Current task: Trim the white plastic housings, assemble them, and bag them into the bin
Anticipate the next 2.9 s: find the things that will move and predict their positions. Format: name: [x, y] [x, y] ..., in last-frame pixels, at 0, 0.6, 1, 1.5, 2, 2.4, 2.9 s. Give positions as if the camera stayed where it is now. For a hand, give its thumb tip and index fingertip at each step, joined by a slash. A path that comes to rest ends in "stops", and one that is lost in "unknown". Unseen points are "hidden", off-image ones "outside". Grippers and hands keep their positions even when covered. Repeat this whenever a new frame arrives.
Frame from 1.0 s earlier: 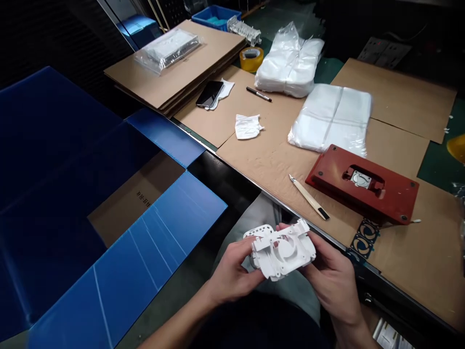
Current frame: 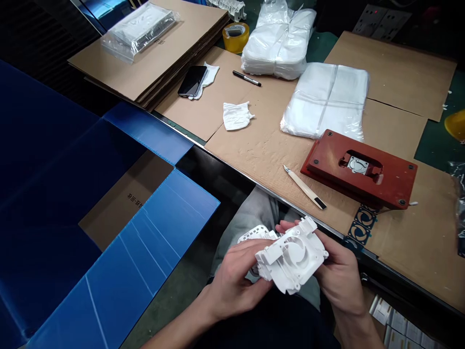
white plastic housing: [288, 256] [283, 239] [268, 236] [265, 236] [274, 251] [279, 254] [276, 248]
cream utility knife: [305, 188] [305, 188] [299, 179] [324, 216] [305, 231] [304, 225] [300, 223]
left hand: [276, 275]/[286, 251] [277, 254]/[287, 231] [266, 251]/[267, 229] [271, 258]/[269, 237] [277, 252]/[268, 217] [269, 232]/[272, 224] [265, 229]/[262, 219]
right hand: [297, 254]/[294, 224] [418, 220]/[410, 215] [302, 191]/[296, 181] [321, 216]/[315, 210] [298, 234]/[294, 223] [298, 231]/[295, 216] [294, 230]/[291, 216]

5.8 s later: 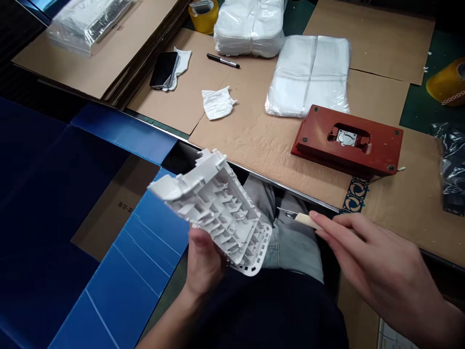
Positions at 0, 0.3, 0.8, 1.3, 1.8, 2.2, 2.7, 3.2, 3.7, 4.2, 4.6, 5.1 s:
white plastic housing: [214, 208] [236, 217] [269, 230] [273, 232] [274, 234] [272, 229] [245, 215] [220, 199] [211, 196] [211, 197] [207, 197] [205, 194]
cream utility knife: [307, 220] [312, 223] [310, 217] [293, 224] [297, 226] [299, 221] [300, 216] [304, 223] [294, 229] [296, 230] [292, 230] [276, 253]
left hand: [188, 218]/[215, 186] [199, 198]/[238, 188] [247, 197]/[284, 207] [254, 201]/[292, 208] [255, 200]/[293, 210] [252, 200]/[286, 203] [243, 196]/[250, 198] [240, 201]/[221, 175] [241, 201]/[214, 171] [239, 201]/[209, 171] [236, 200]/[202, 171] [236, 198]/[199, 172]
right hand: [334, 240]/[314, 217] [324, 228]/[312, 219] [306, 236]/[278, 235] [295, 322]/[263, 276] [292, 310]/[268, 274] [292, 293]/[270, 264] [291, 204]/[287, 196] [289, 221]/[288, 202] [275, 230]/[279, 208] [277, 228]/[280, 209] [266, 246]/[278, 212] [265, 257]/[265, 236]

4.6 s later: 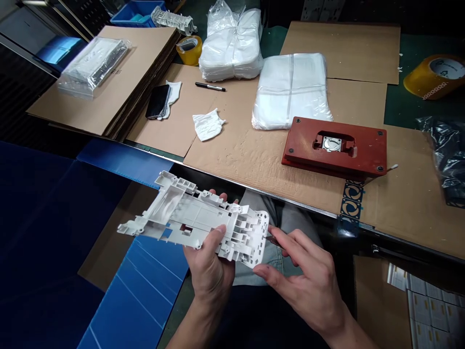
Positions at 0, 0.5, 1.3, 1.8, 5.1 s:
white plastic housing: [198, 222] [196, 219] [249, 284] [250, 284] [267, 254]
cream utility knife: [283, 247] [270, 274] [314, 200] [317, 200] [367, 289]
left hand: [226, 222]/[192, 196] [226, 220]/[190, 197] [222, 230]/[277, 248] [228, 230]/[281, 263] [258, 233]/[272, 216]
right hand: [258, 268]/[269, 230] [258, 280]/[258, 257] [286, 242]/[271, 217] [284, 249]/[274, 222] [345, 272]/[343, 255]

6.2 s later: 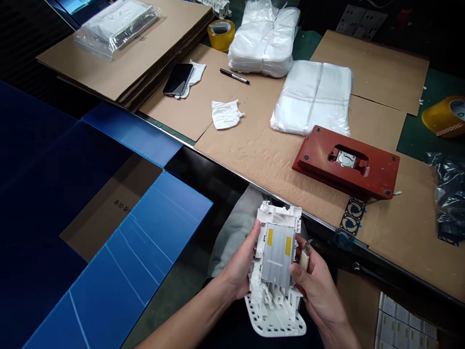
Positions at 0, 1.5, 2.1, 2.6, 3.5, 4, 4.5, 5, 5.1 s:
white plastic housing: [276, 269] [268, 269] [264, 281] [264, 283] [260, 285] [260, 282] [262, 288] [268, 293] [268, 278]
cream utility knife: [304, 262] [301, 263] [293, 287] [286, 288] [284, 289] [280, 287] [294, 268] [301, 269] [331, 257]
metal plate with yellow strips: [278, 255] [271, 253] [265, 271] [266, 273] [262, 273] [262, 270] [265, 270] [270, 272] [270, 256]
left hand: [259, 220]/[290, 233] [263, 234]/[271, 229] [278, 305]/[265, 263] [274, 306]/[262, 263] [275, 306]/[261, 261] [273, 304]/[260, 260] [279, 303]/[264, 255] [285, 300]/[269, 257] [288, 278]/[269, 244]
right hand: [289, 263]/[287, 234] [281, 258]/[275, 237] [269, 288]/[270, 265] [268, 286]/[268, 268] [267, 288]/[265, 262] [265, 284]/[264, 263] [278, 265]/[273, 249] [284, 265]/[275, 248] [316, 248]/[310, 238]

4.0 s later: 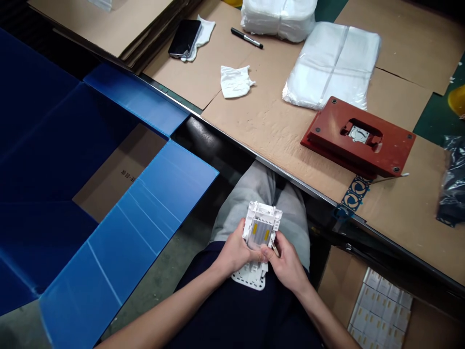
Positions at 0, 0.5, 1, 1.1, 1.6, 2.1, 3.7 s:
white plastic housing: [258, 244] [260, 247] [265, 250] [267, 238] [271, 199] [266, 192] [275, 200]
cream utility knife: [275, 249] [291, 232] [298, 232] [327, 223] [362, 214] [426, 240] [311, 223]
metal plate with yellow strips: [260, 235] [264, 233] [269, 234] [270, 220] [272, 190] hidden hidden
black square gasket: [344, 213] [344, 213] [344, 213] [344, 213] [346, 205] [417, 202] [276, 203]
left hand: [269, 261]/[259, 226] [275, 258]/[263, 222] [281, 255]/[268, 223] [286, 237]/[269, 212] [282, 191]/[271, 177] [278, 198]/[272, 184] [281, 205]/[274, 198]
right hand: [262, 246]/[262, 230] [276, 228]/[272, 217] [282, 227]/[275, 215] [314, 215]/[309, 208] [352, 210]/[351, 205] [420, 209]/[436, 204] [289, 206]/[298, 191]

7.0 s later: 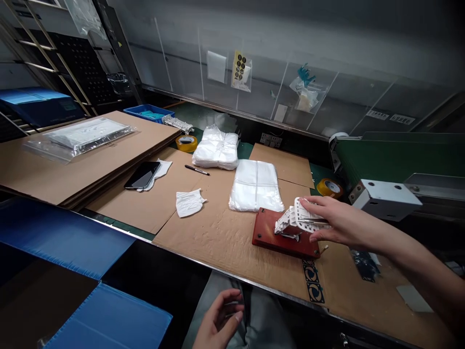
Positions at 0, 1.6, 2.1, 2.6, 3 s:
white plastic housing: [299, 219] hidden hidden outside outside
cream utility knife: hidden hidden [261, 192] [264, 260] [269, 347]
black square gasket: hidden hidden hidden [176, 315] [212, 327]
clear plastic bag: hidden [252, 186] [247, 183] [241, 244] [266, 281]
right hand: [308, 236]/[295, 205] [243, 189]/[246, 189] [241, 184]/[243, 189] [238, 275]/[238, 258] [248, 348]/outside

